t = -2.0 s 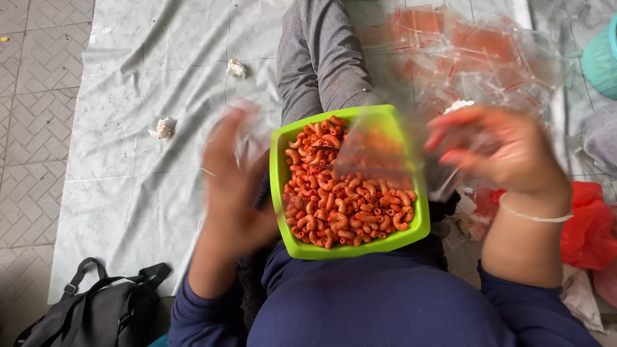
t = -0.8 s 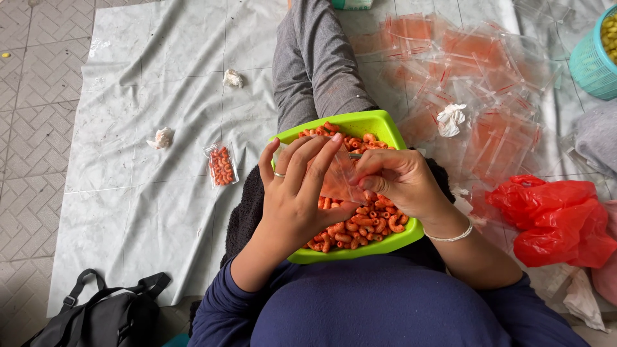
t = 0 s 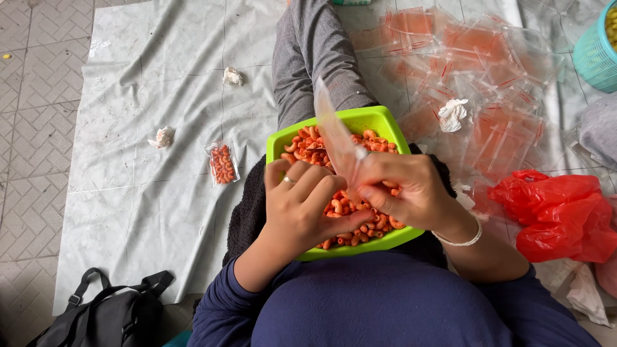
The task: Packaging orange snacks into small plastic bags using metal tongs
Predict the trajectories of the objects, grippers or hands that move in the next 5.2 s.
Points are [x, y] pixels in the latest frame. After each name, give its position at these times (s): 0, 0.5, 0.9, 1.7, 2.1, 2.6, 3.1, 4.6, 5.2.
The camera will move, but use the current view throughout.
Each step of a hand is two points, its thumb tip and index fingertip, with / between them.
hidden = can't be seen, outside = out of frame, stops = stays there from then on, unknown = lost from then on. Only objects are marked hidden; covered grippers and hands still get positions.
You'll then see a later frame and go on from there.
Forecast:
small clear plastic zip bag: [335, 135] [377, 130] [377, 143] [363, 146] [328, 168] [311, 182] [328, 196] [253, 166] [256, 165]
metal tongs: [365, 161] [365, 161] [365, 161] [365, 161] [365, 161] [365, 161] [365, 161] [355, 135] [339, 140]
left hand: [378, 210]/[336, 191] [346, 185]/[333, 198] [342, 185]/[335, 199] [335, 196]/[324, 206] [376, 245]/[384, 190] [354, 209]/[377, 183] [355, 229]/[352, 169] [281, 163]/[239, 141] [282, 163]/[243, 140]
right hand: [358, 189]/[360, 194] [355, 178]/[367, 186] [364, 176]/[368, 187] [362, 185]/[371, 197] [358, 209]/[351, 227] [354, 190]/[366, 194] [364, 188]/[364, 186] [366, 131]/[377, 97] [328, 154]/[333, 128]

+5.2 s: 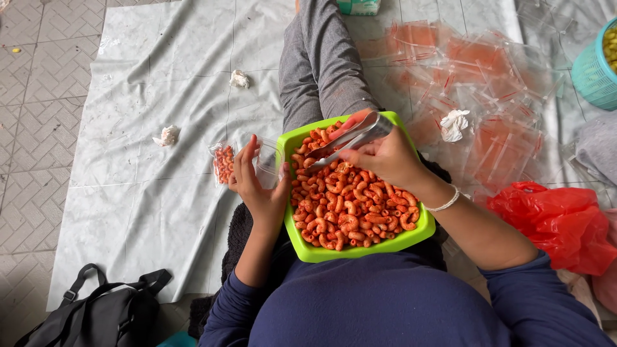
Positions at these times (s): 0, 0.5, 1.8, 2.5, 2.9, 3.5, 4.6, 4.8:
small clear plastic zip bag: [264, 164] [270, 165] [349, 157] [335, 183] [325, 176] [327, 175] [339, 172] [341, 173]
metal tongs: [351, 140] [399, 140] [434, 136] [400, 158] [402, 157] [409, 146] [396, 159] [390, 160]
left hand: [289, 163]/[252, 138] [291, 165]/[258, 136] [290, 171]/[256, 121] [340, 203]/[334, 189] [321, 189]/[315, 180] [330, 186]/[327, 175] [316, 189]/[321, 179] [314, 190]/[323, 164]
right hand: [336, 155]/[341, 130] [384, 150]/[401, 127] [443, 144]/[436, 125] [397, 168]/[400, 143] [397, 166]/[400, 144] [414, 149]/[422, 129] [406, 161]/[415, 138] [400, 163]/[406, 140]

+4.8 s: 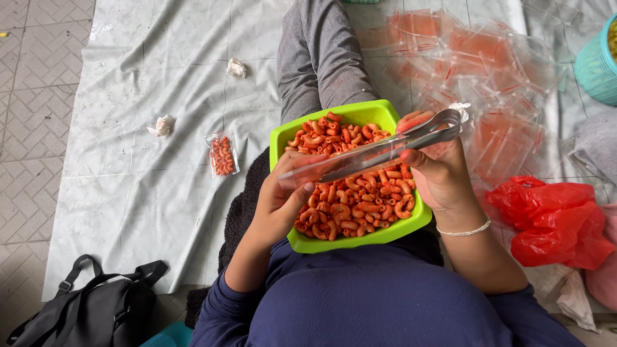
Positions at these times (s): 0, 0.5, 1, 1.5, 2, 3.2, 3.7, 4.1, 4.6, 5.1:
small clear plastic zip bag: [339, 162] [336, 149] [342, 147] [346, 149] [350, 152] [244, 117] [264, 121] [254, 121] [258, 122] [285, 137]
metal tongs: [390, 148] [407, 141] [412, 144] [415, 148] [406, 147] [451, 124] [414, 132] [450, 155] [459, 149] [470, 139]
left hand: [312, 179]/[321, 153] [317, 168]/[305, 170] [324, 163]/[315, 162] [316, 167]/[312, 154] [322, 169]/[321, 153] [223, 153]/[232, 139] [247, 153]/[260, 149] [235, 154]/[245, 144] [237, 156]/[246, 143] [257, 163]/[269, 153]
right hand: [400, 152]/[407, 129] [430, 142]/[434, 124] [429, 146]/[435, 129] [434, 151]/[436, 134] [424, 146]/[431, 130] [471, 123]/[475, 112] [419, 131]/[430, 121] [454, 168]/[460, 144] [466, 148]/[475, 135] [486, 140]/[492, 129]

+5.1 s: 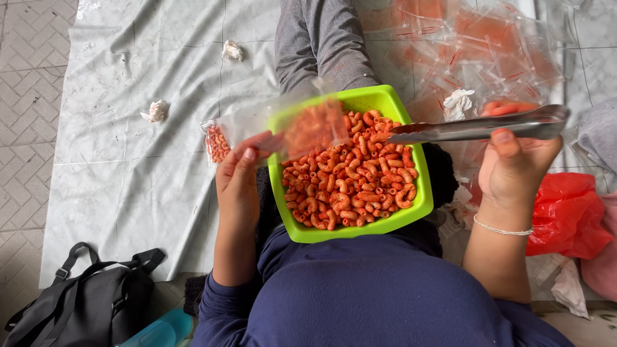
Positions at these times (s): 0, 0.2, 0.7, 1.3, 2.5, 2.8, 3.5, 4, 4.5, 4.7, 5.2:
small clear plastic zip bag: [284, 123] [302, 135] [307, 136] [317, 137] [349, 142] [346, 147] [261, 122] [263, 119] stops
metal tongs: [477, 128] [489, 126] [484, 127] [483, 130] [404, 137] [400, 141] [446, 127] [448, 124] [419, 153] [420, 159] [447, 164]
left hand: [255, 151]/[267, 140] [267, 158]/[284, 144] [272, 159]/[285, 144] [282, 160]/[298, 145] [312, 166]/[321, 161] [304, 165]/[318, 157] [230, 154]/[245, 142] [232, 150]/[247, 135] stops
right hand: [495, 129]/[501, 118] [511, 130]/[516, 115] [503, 131]/[513, 118] [501, 134]/[509, 117] [422, 138]/[428, 120] [413, 146]/[420, 126] [458, 127]/[464, 112] [419, 138]/[431, 112] [388, 167]/[400, 148] [387, 172]/[398, 154] [405, 177]/[418, 152]

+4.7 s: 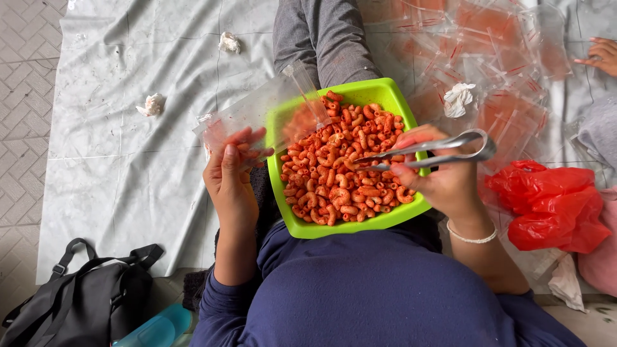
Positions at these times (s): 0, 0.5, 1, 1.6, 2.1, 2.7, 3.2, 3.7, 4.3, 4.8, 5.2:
small clear plastic zip bag: [264, 114] [266, 115] [270, 115] [311, 138] [342, 142] [336, 143] [335, 143] [345, 152] [350, 144] [348, 144] [346, 139]
metal tongs: [422, 154] [451, 160] [432, 128] [486, 110] [427, 118] [413, 126] [432, 123] [415, 134] [417, 128] [400, 133] [405, 130]
orange macaroni snack piece: hidden hidden [357, 160] [372, 130] [328, 142] [321, 155] [317, 155] [327, 169] [321, 152] [309, 160] [305, 157]
left hand: [232, 146]/[247, 131] [233, 146]/[250, 132] [236, 147]/[254, 132] [272, 155]/[291, 142] [307, 164]/[316, 147] [305, 159]/[312, 138] [299, 162]/[309, 142] [307, 167]/[316, 148] [317, 166]/[323, 149] [318, 162]/[323, 154] [320, 160]/[326, 155]
right hand: [389, 167]/[400, 149] [408, 173]/[421, 148] [410, 143]/[412, 126] [454, 120]/[462, 104] [407, 134]/[411, 106] [422, 132]/[417, 110] [461, 118]/[447, 109] [434, 129]/[426, 119] [441, 134]/[437, 115] [426, 139]/[417, 111] [434, 131]/[425, 113]

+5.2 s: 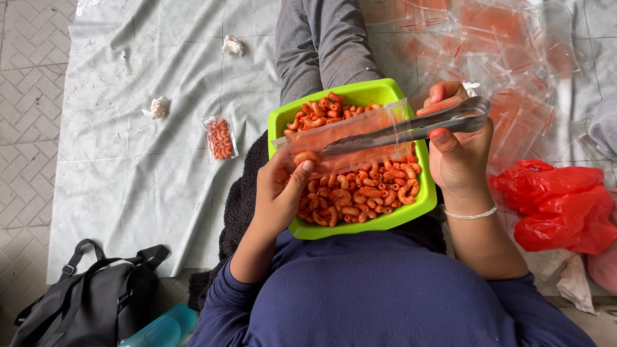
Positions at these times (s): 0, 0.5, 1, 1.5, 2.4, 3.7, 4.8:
small clear plastic zip bag: [345, 139] [347, 141] [349, 142] [295, 130] [253, 111] [256, 110] [305, 142]
metal tongs: [405, 129] [399, 134] [399, 136] [480, 107] [451, 98] [450, 97] [485, 110]
orange macaroni snack piece: [305, 157] [303, 161] [306, 160] [255, 153] [220, 148] [223, 148] [263, 156]
left hand: [319, 160]/[325, 155] [318, 165]/[326, 157] [315, 164]/[322, 156] [267, 156]/[277, 145] [227, 147]/[239, 137] [232, 148]/[243, 137] [274, 160]/[288, 152]
right hand: [434, 130]/[425, 112] [422, 136]/[414, 115] [421, 144]/[419, 119] [522, 96]/[498, 93] [437, 106]/[453, 82] [438, 105]/[451, 85] [485, 120]/[483, 93]

